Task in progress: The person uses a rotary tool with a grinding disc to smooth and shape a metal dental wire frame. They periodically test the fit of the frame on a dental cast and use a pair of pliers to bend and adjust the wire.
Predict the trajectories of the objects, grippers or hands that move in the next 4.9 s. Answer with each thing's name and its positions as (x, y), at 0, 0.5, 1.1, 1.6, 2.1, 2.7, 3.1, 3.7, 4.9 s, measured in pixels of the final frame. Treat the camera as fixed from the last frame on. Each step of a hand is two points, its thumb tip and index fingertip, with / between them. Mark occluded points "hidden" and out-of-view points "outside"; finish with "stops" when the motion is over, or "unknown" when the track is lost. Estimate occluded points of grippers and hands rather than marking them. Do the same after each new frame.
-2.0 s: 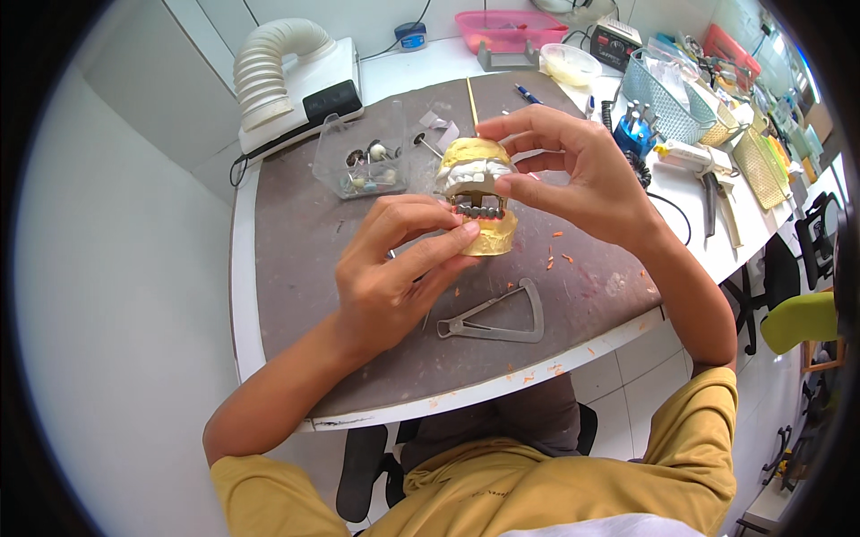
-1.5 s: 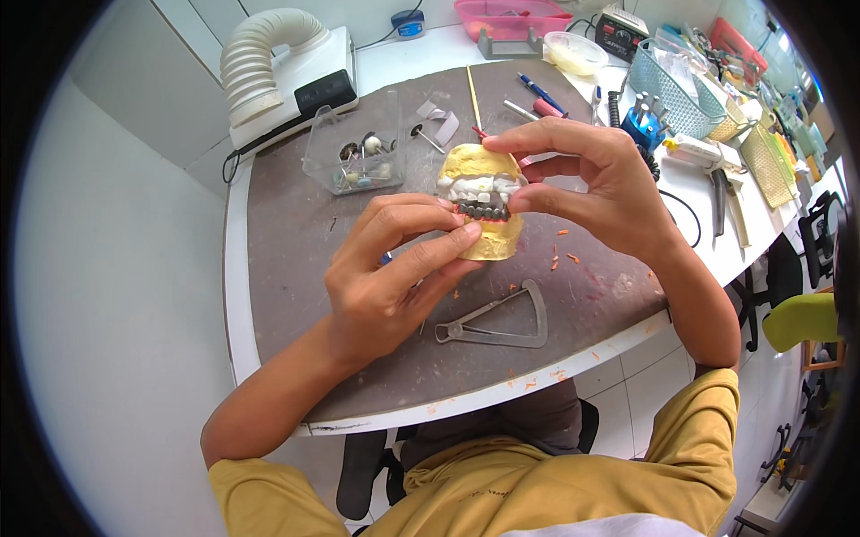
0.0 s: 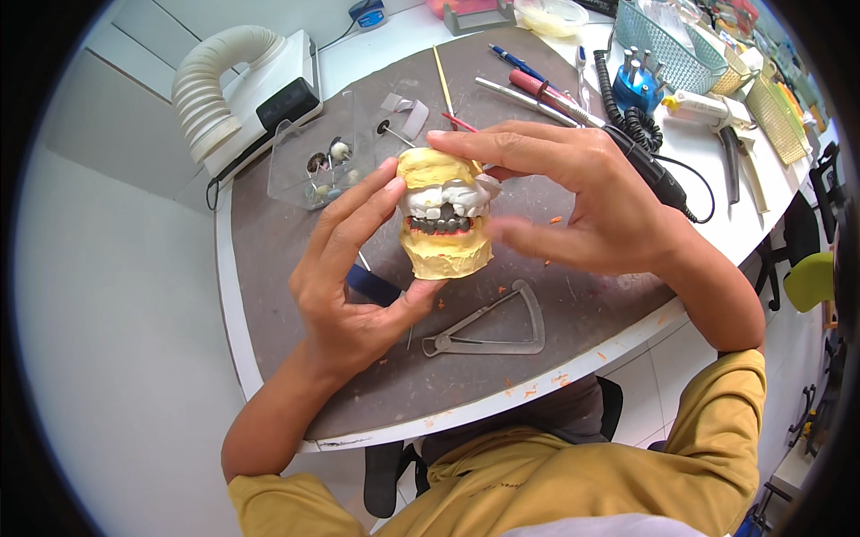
hinged yellow and white dental cast: (445, 212) (451, 215) (452, 227) (451, 228) (446, 231) (447, 199) (441, 198) (456, 190) (447, 193)
curved metal dental frame: (441, 226) (451, 228) (457, 240) (452, 241) (448, 243) (443, 233) (432, 243) (460, 230) (445, 231)
left hand: (438, 270)/(400, 181) (460, 280)/(400, 171) (469, 304)/(399, 178) (463, 306)/(393, 180) (441, 290)/(431, 240) (427, 282)/(433, 256) (434, 284)/(434, 260) (449, 231)/(440, 198) (426, 226)/(432, 218)
right hand: (499, 231)/(444, 139) (502, 257)/(451, 143) (496, 267)/(451, 148) (493, 267)/(441, 151) (482, 275)/(447, 156) (476, 157)/(450, 112) (460, 104)/(454, 113) (485, 133)/(470, 107) (480, 232)/(477, 215)

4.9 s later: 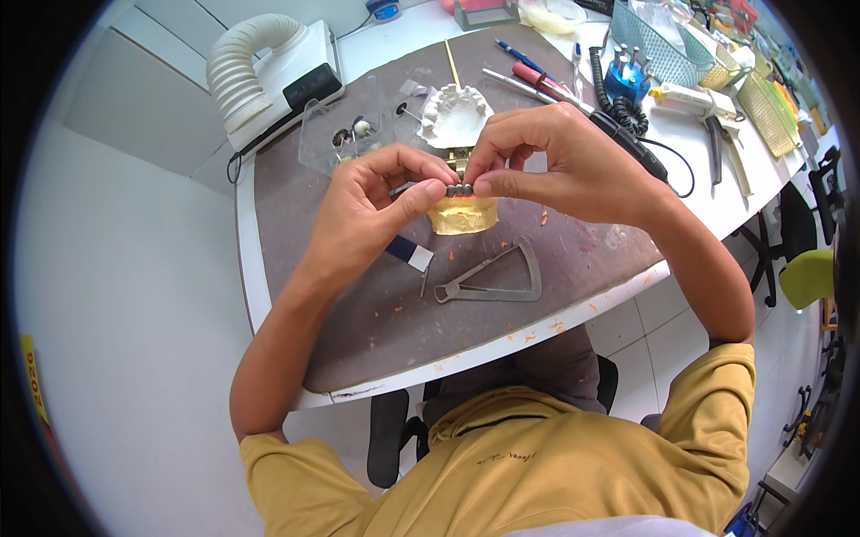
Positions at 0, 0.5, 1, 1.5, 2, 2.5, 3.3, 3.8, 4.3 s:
curved metal dental frame: (458, 191) (455, 180) (372, 299) (390, 296) (378, 294) (381, 304) (360, 302) (368, 301) (368, 303)
plier-like steel caliper: (496, 278) (496, 278) (496, 278) (505, 276) (465, 308) (451, 303) (450, 344) stops
left hand: (443, 185)/(447, 180) (439, 172)/(441, 172) (369, 317)/(352, 307) (385, 310)/(387, 277) (365, 305)/(375, 277) (375, 314)/(374, 291) (340, 312)/(340, 294) (349, 309)/(348, 270) (348, 310)/(349, 269)
right hand: (487, 191)/(484, 179) (483, 179)/(476, 172) (518, 317)/(499, 278) (521, 286)/(509, 264) (472, 295)/(458, 303) (460, 307)/(439, 307) (446, 339)/(413, 342) (450, 332)/(410, 347) (441, 308)/(422, 345)

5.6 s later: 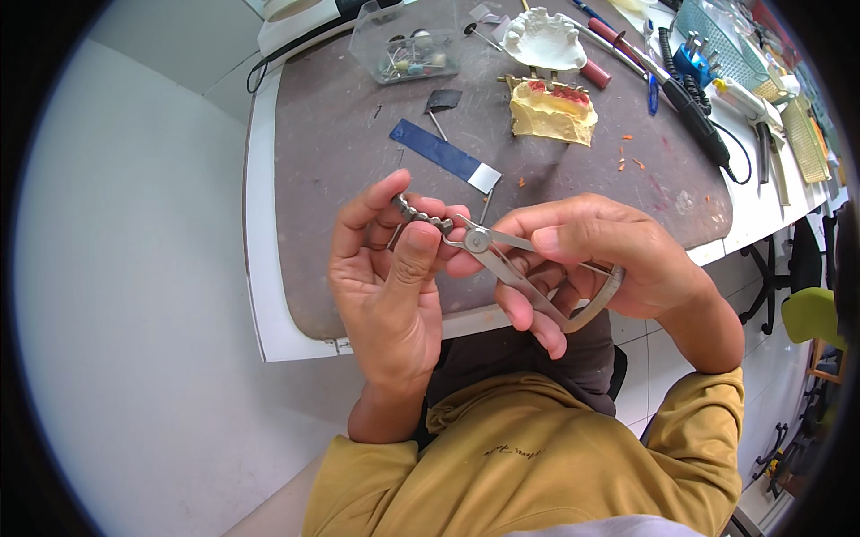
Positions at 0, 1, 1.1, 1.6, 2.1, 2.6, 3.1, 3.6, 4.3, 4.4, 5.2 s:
curved metal dental frame: (422, 216) (416, 204) (412, 206) (427, 212) (438, 216) (408, 214) (398, 209) (430, 198) (463, 217) (466, 218) (473, 221)
plier-like steel caliper: (537, 271) (542, 265) (544, 267) (547, 269) (511, 233) (550, 192) stops
rotary tool with grinding disc: (683, 107) (683, 107) (683, 107) (683, 107) (683, 107) (683, 107) (677, 90) (715, 68) (588, 192) (587, 198) (584, 206)
left hand: (420, 232)/(393, 176) (389, 213)/(390, 166) (389, 214)/(391, 169) (424, 223)/(404, 177) (431, 226)/(402, 186) (393, 220)/(376, 203) (405, 214)/(385, 196) (429, 213)/(398, 187) (457, 235)/(431, 169) (462, 235)/(434, 168) (472, 241)/(443, 167)
right hand: (542, 226)/(478, 272) (563, 126)/(467, 256) (564, 125)/(468, 258) (546, 209)/(491, 271) (553, 251)/(496, 214) (588, 216)/(570, 171) (673, 88)/(673, 70) (711, 71)/(701, 59) (525, 243)/(601, 192) (520, 241)/(598, 195) (520, 253)/(589, 200)

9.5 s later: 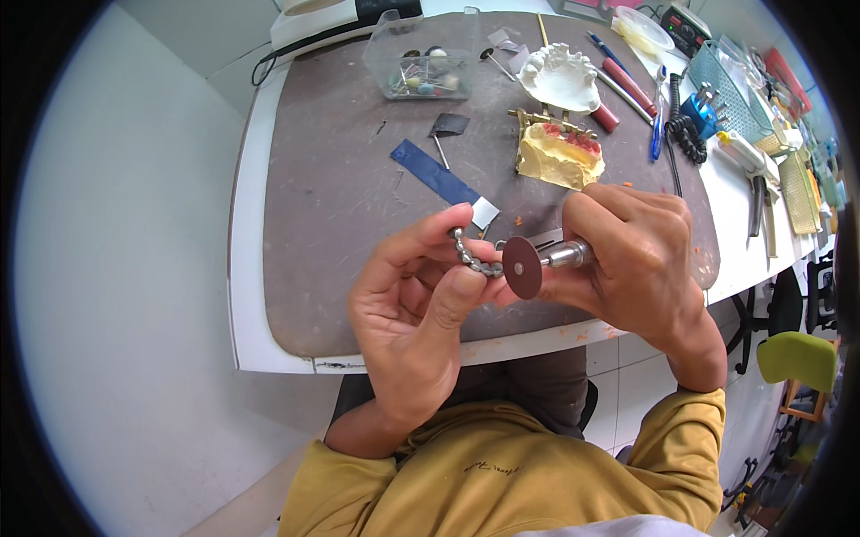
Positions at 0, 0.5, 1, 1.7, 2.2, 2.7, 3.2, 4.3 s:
left hand: (466, 280)/(444, 201) (459, 278)/(437, 200) (458, 264)/(443, 202) (463, 281)/(441, 198) unknown

